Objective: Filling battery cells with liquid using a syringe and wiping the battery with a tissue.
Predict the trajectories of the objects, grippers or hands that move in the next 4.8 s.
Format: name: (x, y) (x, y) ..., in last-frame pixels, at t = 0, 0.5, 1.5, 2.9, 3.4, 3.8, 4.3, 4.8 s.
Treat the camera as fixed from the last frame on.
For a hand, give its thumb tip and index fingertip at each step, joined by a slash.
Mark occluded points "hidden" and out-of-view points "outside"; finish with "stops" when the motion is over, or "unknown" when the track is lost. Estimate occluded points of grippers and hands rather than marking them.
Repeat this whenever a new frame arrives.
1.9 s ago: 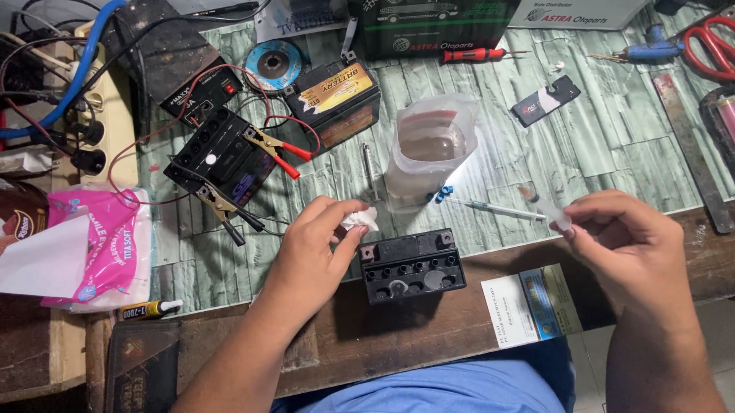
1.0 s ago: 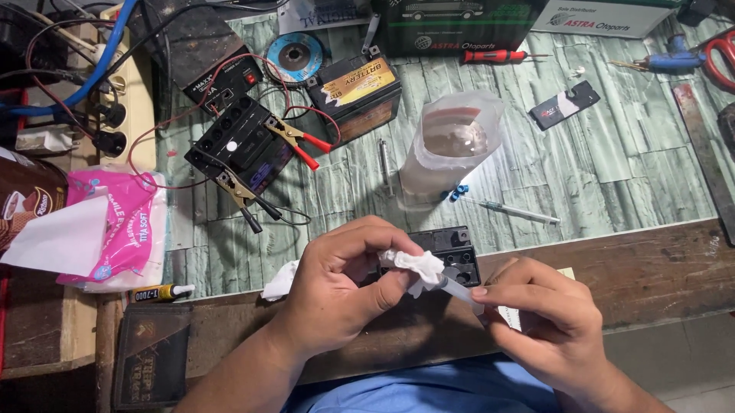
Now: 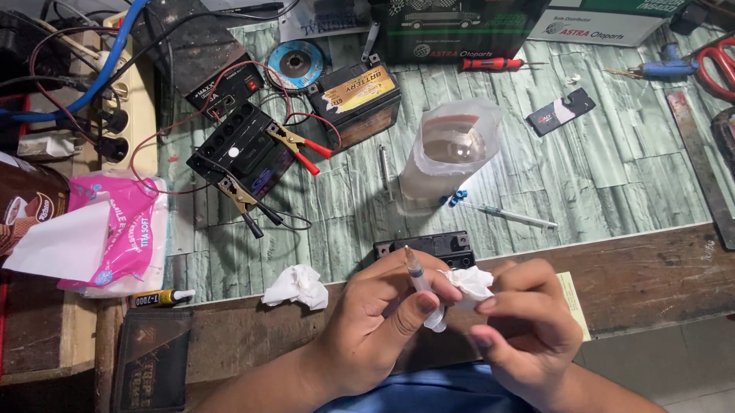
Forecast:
large clear syringe with orange needle hub: (424, 290) (435, 303) (453, 313) (449, 315) (472, 327) (540, 293) (506, 264) (483, 260)
small crumpled white tissue: (469, 283) (500, 282) (531, 287) (524, 177) stops
left hand: (427, 299)/(456, 297) (436, 308)/(464, 318) (449, 325)/(429, 347) (450, 328)/(463, 352) (464, 335)/(460, 372) (453, 346)/(479, 351) (460, 360)/(482, 368) (453, 357)/(470, 365)
right hand: (472, 331)/(485, 306) (511, 310)/(513, 283) (536, 308)/(548, 304) (553, 238)/(540, 232) (468, 342)/(451, 370) (533, 299)/(591, 304) (510, 272)/(541, 269) (482, 267)/(500, 259)

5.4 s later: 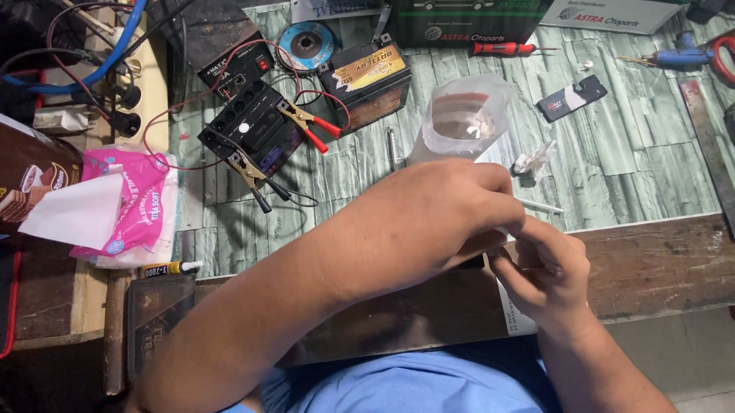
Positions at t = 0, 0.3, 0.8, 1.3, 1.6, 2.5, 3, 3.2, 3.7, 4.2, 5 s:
large clear syringe with orange needle hub: (506, 237) hidden hidden hidden hidden (508, 231) hidden hidden hidden hidden (516, 226)
left hand: (499, 242)/(498, 235) (503, 248)/(490, 244) (496, 239)/(490, 236) (493, 237)/(486, 232) (500, 232)/(479, 233) (494, 228)/(481, 232) (512, 229)/(489, 224) (518, 229)/(490, 224) (516, 225)/(490, 223) (505, 197)/(488, 214) (501, 178)/(493, 163)
right hand: (496, 248)/(508, 222) (489, 252)/(494, 227) (488, 246)/(492, 234) (487, 244)/(493, 240) (492, 240)/(495, 236) (495, 239)/(498, 239) (498, 236)/(504, 243) (496, 237)/(505, 242) (496, 236)/(518, 256) (501, 245)/(517, 238) (503, 240)/(536, 203)

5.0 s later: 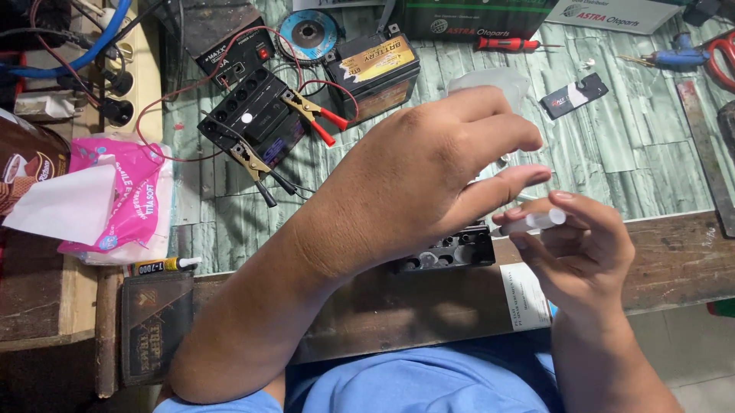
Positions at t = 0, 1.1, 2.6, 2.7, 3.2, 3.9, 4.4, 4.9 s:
large clear syringe with orange needle hub: (532, 221) (506, 64) (502, 66) (502, 67) (507, 68) (509, 61) (512, 57) (536, 49)
left hand: (539, 171)/(525, 155) (511, 86)/(510, 51) (503, 87)/(502, 68) (503, 88)/(501, 68) (506, 90)/(502, 72) (508, 87)/(514, 59) (512, 82)/(513, 53) (482, 37)/(509, 52)
right hand: (516, 235)/(554, 199) (500, 61)/(513, 50) (507, 38)/(519, 41) (510, 36)/(520, 41) (517, 30)/(531, 33) (507, 42)/(521, 37) (510, 41)/(526, 34) (572, 7)/outside

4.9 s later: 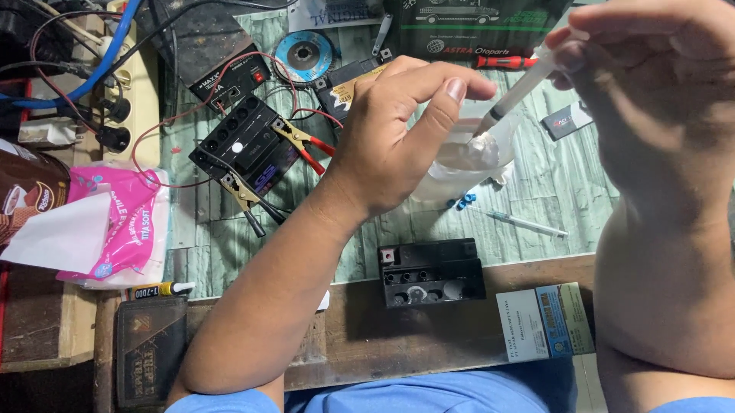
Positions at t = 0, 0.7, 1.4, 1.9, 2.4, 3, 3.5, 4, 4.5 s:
large clear syringe with orange needle hub: (524, 87) (551, 66) (492, 105) (487, 93) (478, 104) (474, 103) (476, 104) (481, 107) (486, 107)
left hand: (458, 87)/(491, 95) (488, 125)/(483, 106) (490, 129)/(491, 80) (485, 113)/(495, 89) (473, 125)/(485, 99) (481, 119)/(477, 101) (484, 121)/(477, 111) stops
right hand: (560, 46)/(587, 20) (623, 16)/(618, 12) (485, 91)/(508, 82) (488, 71)/(509, 76) (465, 89)/(484, 92) (465, 87)/(481, 91) (469, 86)/(487, 88) (481, 75)/(496, 84) (489, 70)/(510, 77)

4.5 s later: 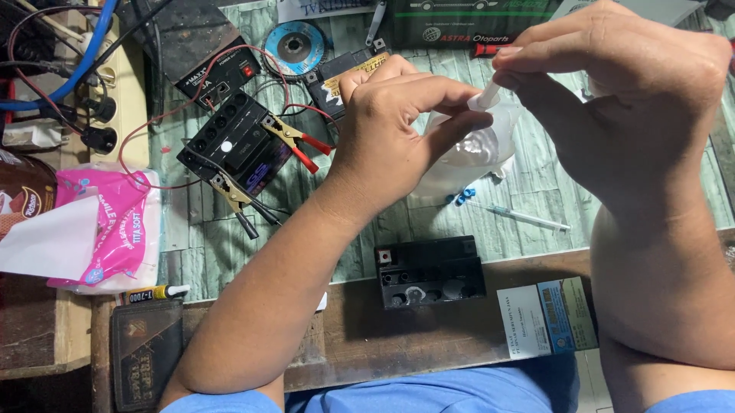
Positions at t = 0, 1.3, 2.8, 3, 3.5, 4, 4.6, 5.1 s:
large clear syringe with orange needle hub: (483, 100) (485, 88) (490, 92) (497, 96) (500, 105) (432, 255) (401, 289) (416, 283)
thin syringe with blue needle hub: (531, 219) (531, 219) (531, 219) (531, 219) (531, 219) (534, 217) (567, 244) (615, 284)
left hand: (487, 119)/(479, 106) (496, 107)/(487, 97) (502, 114)/(492, 103) (505, 120)/(496, 102) (505, 120)/(509, 88) (426, 251)/(412, 239) (389, 288)/(374, 275) (406, 291)/(383, 278)
right hand: (487, 59)/(509, 67) (479, 72)/(510, 58) (490, 75)/(509, 66) (506, 68)/(524, 76) (568, 131)/(608, 77) (523, 226)/(521, 197) (550, 252)/(537, 242) (641, 326)/(624, 332)

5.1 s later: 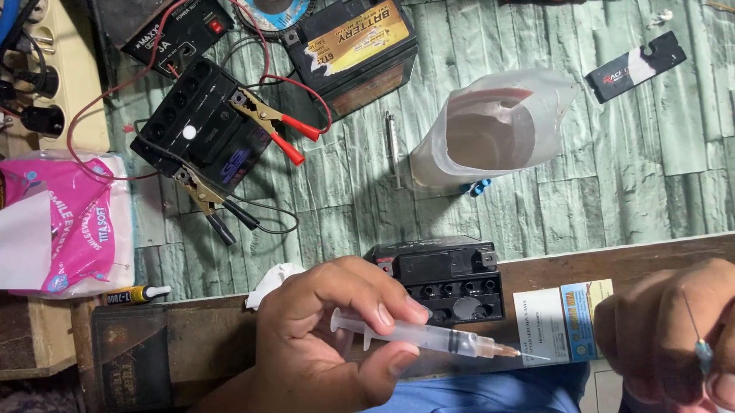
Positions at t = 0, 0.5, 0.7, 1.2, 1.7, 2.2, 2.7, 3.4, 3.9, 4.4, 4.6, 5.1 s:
large clear syringe with orange needle hub: (425, 336) (443, 322) (446, 318) (449, 301) (478, 311) (517, 334) (499, 321) (464, 359) (469, 360) (475, 364) (468, 368) (467, 374)
thin syringe with blue needle hub: (706, 360) (683, 306) (637, 289) (560, 227) (555, 221) stops
left hand: (412, 348)/(383, 325) (427, 330)/(400, 328) (430, 326)/(405, 328) (439, 319)/(421, 320) (457, 355)/(461, 338) outside/(497, 389) (454, 391)/(429, 375) (429, 342)/(459, 321) (414, 342)/(434, 327) (412, 359)/(421, 340) (414, 368)/(412, 349) (416, 375)/(413, 357)
right hand: (728, 407)/(695, 400) (669, 325)/(628, 300) (574, 261)/(553, 237) (585, 218)/(546, 187) (508, 374)/(534, 321) outside/(476, 345) (481, 388)/(459, 368) outside (524, 398)/(516, 397) (517, 370)/(466, 358) (506, 376)/(458, 379) (493, 392)/(448, 362)

